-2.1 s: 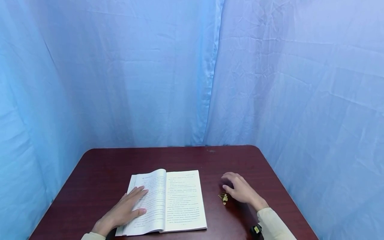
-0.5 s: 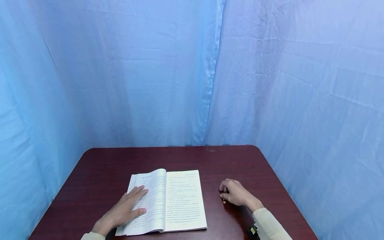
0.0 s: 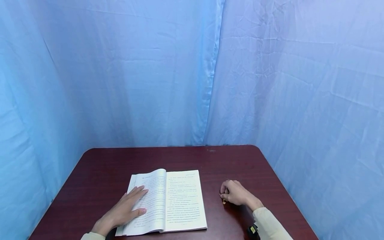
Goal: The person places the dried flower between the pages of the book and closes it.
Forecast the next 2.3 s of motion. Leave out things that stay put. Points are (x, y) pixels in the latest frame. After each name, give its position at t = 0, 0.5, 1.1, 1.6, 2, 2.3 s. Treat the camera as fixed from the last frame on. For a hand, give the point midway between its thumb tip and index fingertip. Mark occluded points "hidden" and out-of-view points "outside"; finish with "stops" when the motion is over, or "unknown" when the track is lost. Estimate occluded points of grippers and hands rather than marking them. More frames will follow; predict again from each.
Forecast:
yellow dried flower sprig: (224, 200) (226, 192) (215, 184) (192, 182) (179, 185) hidden
right hand: (224, 194) (225, 184) (217, 177) (200, 179) (189, 187) unknown

